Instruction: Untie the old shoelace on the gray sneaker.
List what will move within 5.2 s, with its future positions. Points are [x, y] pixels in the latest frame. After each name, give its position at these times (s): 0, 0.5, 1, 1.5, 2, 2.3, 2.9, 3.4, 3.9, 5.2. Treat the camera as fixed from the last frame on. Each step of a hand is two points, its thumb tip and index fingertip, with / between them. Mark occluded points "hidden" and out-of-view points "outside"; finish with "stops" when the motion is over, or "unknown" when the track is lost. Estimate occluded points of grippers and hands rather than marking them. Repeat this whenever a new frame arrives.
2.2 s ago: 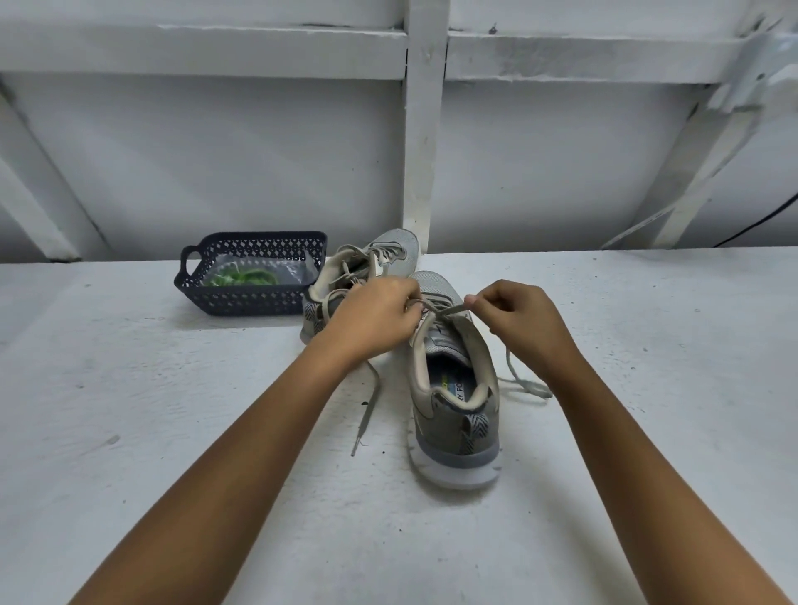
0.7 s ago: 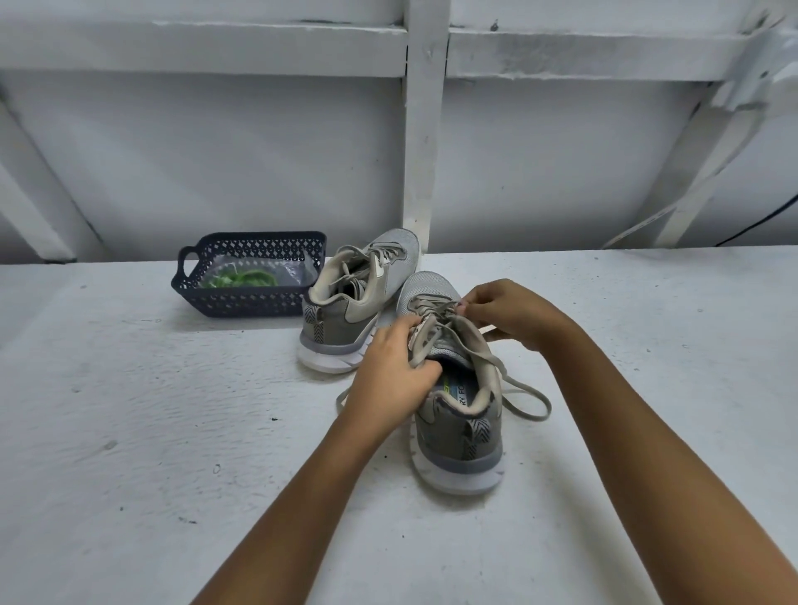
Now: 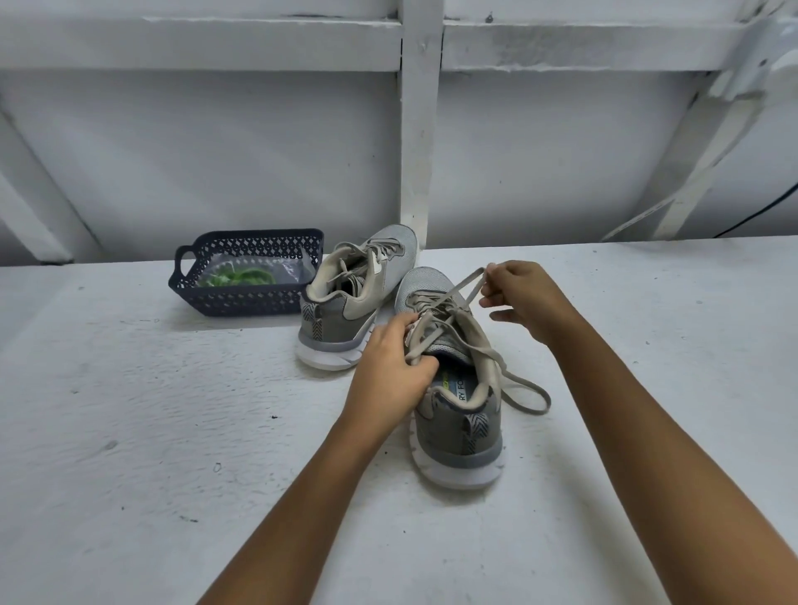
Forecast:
left hand: [427, 359]/[424, 311] [432, 359]/[425, 312] [431, 361]/[427, 312] [433, 358]/[424, 312] [429, 360]/[424, 312] [427, 358]/[424, 312] [411, 303]/[421, 311] [423, 307]/[431, 307] [416, 282]/[421, 291] [400, 269]/[407, 279]
right hand: [487, 261]/[478, 281] [495, 252]/[487, 279] [513, 256]/[497, 272] [522, 261]/[510, 267] [510, 260]/[500, 274] [467, 297]/[470, 308] [461, 317]/[462, 317] [458, 324]/[459, 314] [467, 323]/[464, 324] [466, 328]/[458, 324]

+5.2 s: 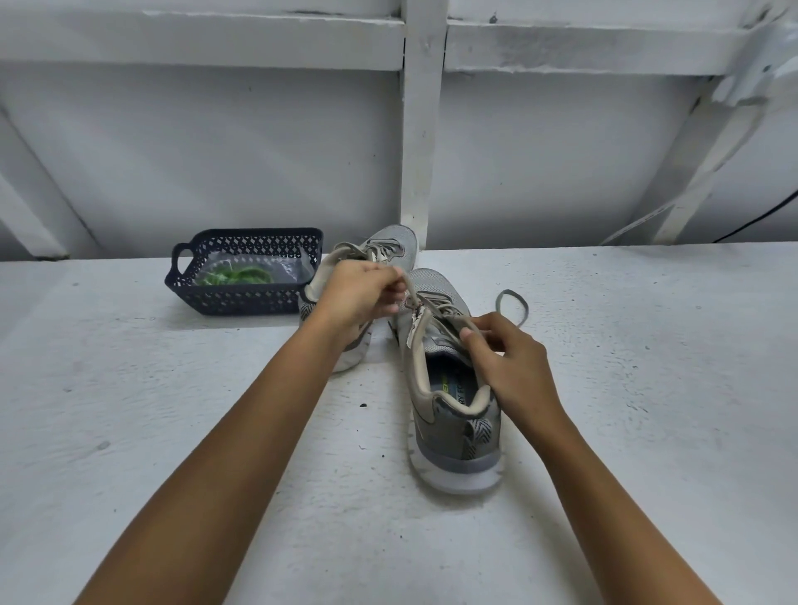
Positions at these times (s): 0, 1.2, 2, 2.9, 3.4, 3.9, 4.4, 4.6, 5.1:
left hand: [399, 270]/[406, 281] [406, 258]/[406, 289] [407, 282]/[415, 303] [406, 292]/[400, 270] [434, 307]/[429, 312] [439, 366]/[419, 302] [432, 365]/[419, 311] [436, 369]/[420, 313] [436, 366]/[422, 317]
right hand: [465, 331]/[457, 327] [465, 330]/[459, 329] [465, 331]/[458, 328] [465, 313]/[464, 302] [466, 310]/[467, 334] [454, 302]/[451, 308] [457, 295]/[456, 287] [453, 278]/[461, 300] [450, 292]/[465, 319]

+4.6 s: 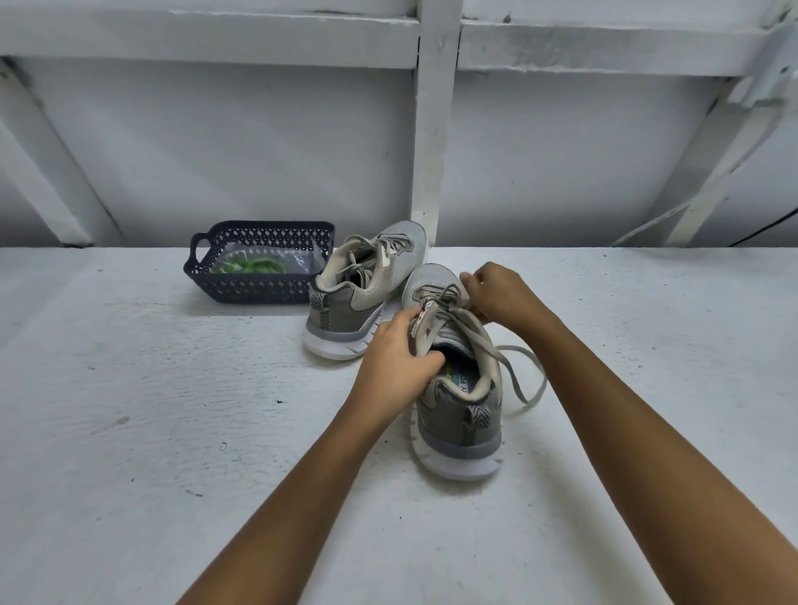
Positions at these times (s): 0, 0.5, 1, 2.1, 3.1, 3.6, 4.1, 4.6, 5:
gray shoelace: [451, 308] [453, 306] [454, 305] [457, 304] [469, 302] [455, 301] [461, 302] [456, 300] [453, 301]
left hand: [439, 358]/[427, 305] [439, 356]/[428, 309] [436, 356]/[426, 308] [437, 355]/[426, 309] [439, 354]/[427, 309] [424, 294]/[430, 296] [419, 286]/[423, 299] [422, 275]/[435, 266] [425, 273]/[428, 282]
right hand: [460, 273]/[468, 294] [456, 286]/[470, 313] [454, 283]/[467, 311] [462, 293]/[462, 307] [495, 259]/[495, 278] [467, 324]/[471, 317] [475, 321]/[473, 320] stops

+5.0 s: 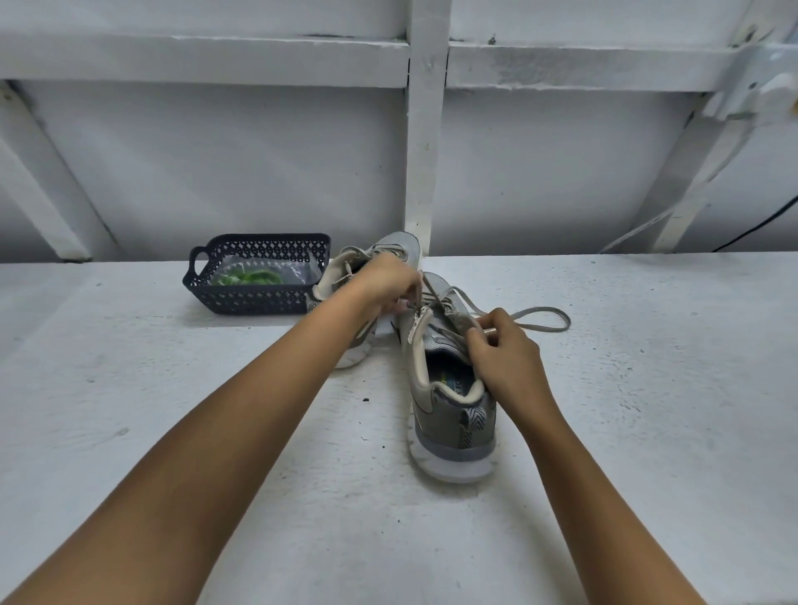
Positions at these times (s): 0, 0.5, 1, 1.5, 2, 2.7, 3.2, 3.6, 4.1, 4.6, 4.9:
left hand: [419, 282]/[422, 290] [422, 296]/[410, 308] [428, 299]/[411, 314] [418, 273]/[413, 275] [378, 250]/[378, 248] [369, 255]/[365, 241] [375, 263]/[369, 257] [395, 287]/[389, 263] [429, 332]/[422, 299] [421, 332]/[422, 301] [419, 334]/[422, 302]
right hand: [470, 324]/[469, 329] [470, 323]/[469, 331] [469, 324]/[469, 331] [470, 326]/[467, 332] [469, 326]/[468, 332] [469, 325]/[467, 332] [468, 326]/[468, 333] [471, 296]/[459, 307] [443, 295]/[452, 300] [458, 304]/[449, 308] [459, 290]/[457, 280]

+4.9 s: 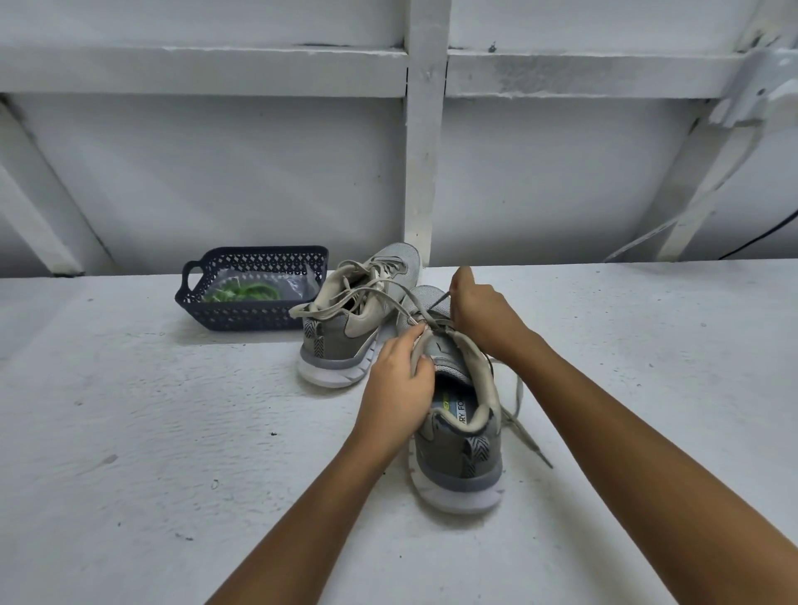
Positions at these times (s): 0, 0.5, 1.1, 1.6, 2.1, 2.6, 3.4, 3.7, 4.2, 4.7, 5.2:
gray shoelace: [438, 318] [442, 319] [447, 316] [452, 316] [451, 319] [449, 321] [461, 316] [463, 319] [455, 320] stops
left hand: [420, 353]/[423, 318] [420, 352]/[422, 318] [419, 352]/[420, 318] [419, 353]/[421, 319] [418, 353]/[421, 319] [418, 354]/[423, 318] [419, 353]/[421, 317] [425, 348]/[423, 318] [405, 315]/[417, 311] [414, 307]/[420, 312] [420, 298]/[426, 271]
right hand: [462, 304]/[458, 294] [462, 292]/[461, 300] [479, 251]/[474, 270] [495, 250]/[486, 269] [467, 284]/[467, 299] [454, 309]/[461, 320] [508, 265]/[497, 278] [487, 303]/[486, 310] [465, 338]/[457, 329] [463, 339]/[451, 332] [463, 339]/[452, 334]

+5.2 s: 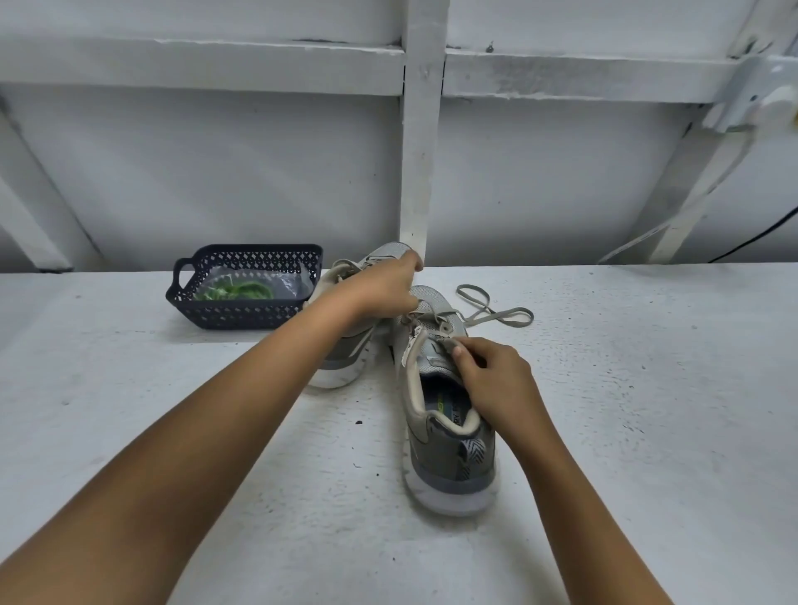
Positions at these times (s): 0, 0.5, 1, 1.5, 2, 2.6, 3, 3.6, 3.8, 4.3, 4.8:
left hand: [416, 298]/[422, 271] [399, 305]/[398, 323] [407, 310]/[415, 312] [363, 259]/[370, 249] [394, 270]/[392, 268] [354, 251]/[347, 245] [403, 311]/[406, 302] [409, 311]/[409, 307] [401, 297]/[399, 293] [404, 313]/[401, 309] [376, 299]/[369, 258]
right hand: [458, 340]/[447, 335] [455, 344]/[450, 334] [455, 342]/[450, 335] [455, 342]/[449, 337] [454, 341]/[448, 335] [454, 341]/[449, 335] [454, 342]/[449, 337] [453, 343]/[448, 339] [454, 343]/[449, 339] [454, 344]/[449, 338] [466, 309]/[453, 328]

